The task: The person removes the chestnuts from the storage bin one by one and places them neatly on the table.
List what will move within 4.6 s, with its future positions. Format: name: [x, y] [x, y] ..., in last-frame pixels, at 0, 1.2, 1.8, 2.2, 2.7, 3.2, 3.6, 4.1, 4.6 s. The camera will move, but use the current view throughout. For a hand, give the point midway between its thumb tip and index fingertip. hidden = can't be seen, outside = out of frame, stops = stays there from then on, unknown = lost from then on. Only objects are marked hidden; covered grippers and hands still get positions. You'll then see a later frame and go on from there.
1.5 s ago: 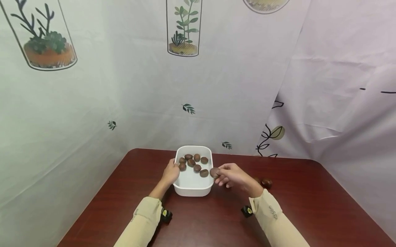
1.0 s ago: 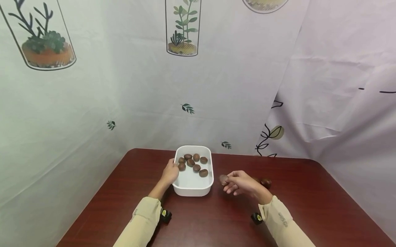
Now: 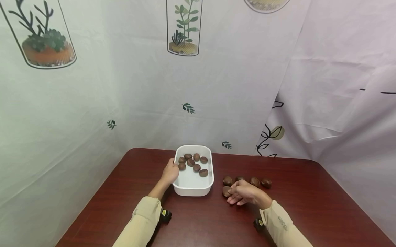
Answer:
brown chestnut: [204, 173] [204, 173] [204, 173] [204, 173] [204, 173] [204, 173] [202, 175] [198, 176] [193, 181]
right hand: [227, 194] [230, 186] [220, 173] [210, 165] [197, 163] [195, 165] [193, 166] [192, 169] [187, 175]

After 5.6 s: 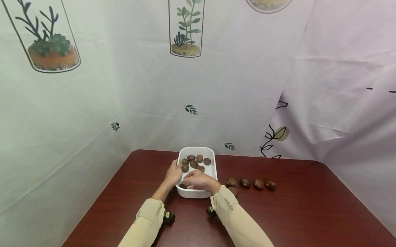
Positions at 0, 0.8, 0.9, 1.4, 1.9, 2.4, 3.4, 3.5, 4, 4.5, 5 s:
brown chestnut: [183, 186] [185, 185] [185, 185] [185, 185] [191, 183] [203, 182] [229, 185] [232, 185] [244, 191] [244, 194] [244, 195]
right hand: [179, 185] [179, 191] [180, 191] [179, 187] [186, 185] [200, 181] [227, 185] [230, 185] [244, 191] [244, 195] [244, 196]

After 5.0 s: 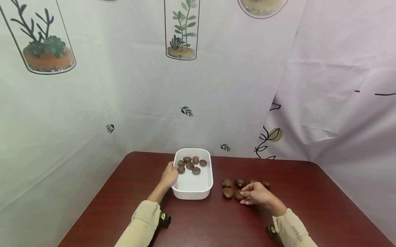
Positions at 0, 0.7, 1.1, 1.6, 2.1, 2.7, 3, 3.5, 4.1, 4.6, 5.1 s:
brown chestnut: [196, 171] [196, 171] [196, 171] [196, 171] [196, 171] [195, 171] [194, 171] [193, 172] [190, 175] [188, 176] [186, 176]
right hand: [240, 196] [240, 197] [241, 192] [219, 178] [198, 171] [193, 169] [191, 169] [188, 172] [186, 177] [184, 179] [182, 177]

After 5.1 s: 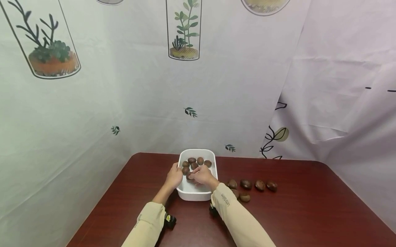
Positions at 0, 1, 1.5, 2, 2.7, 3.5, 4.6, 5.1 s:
brown chestnut: [190, 177] [203, 175] [228, 179] [245, 187] [256, 196] stops
right hand: [186, 178] [199, 175] [225, 179] [245, 187] [255, 197] [258, 199] [237, 181] [209, 171]

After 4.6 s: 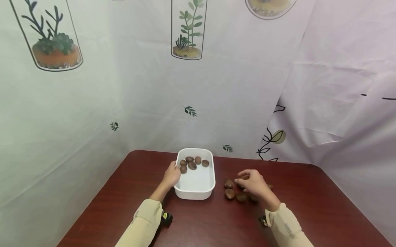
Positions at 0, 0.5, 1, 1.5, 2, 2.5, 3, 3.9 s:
right hand: [235, 181] [207, 170] [194, 165] [187, 161] [182, 161] [183, 159] [182, 162] [180, 167]

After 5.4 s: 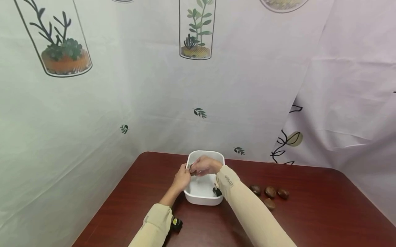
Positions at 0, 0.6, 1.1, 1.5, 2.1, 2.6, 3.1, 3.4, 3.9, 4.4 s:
brown chestnut: [193, 171] [212, 167] [247, 179] [276, 192] [285, 202] [286, 207] [286, 208] [286, 208] [287, 208] hidden
right hand: [188, 173] [209, 168] [245, 181] [274, 193] [285, 204] [285, 209] [287, 210] [289, 211] [279, 197] [239, 177]

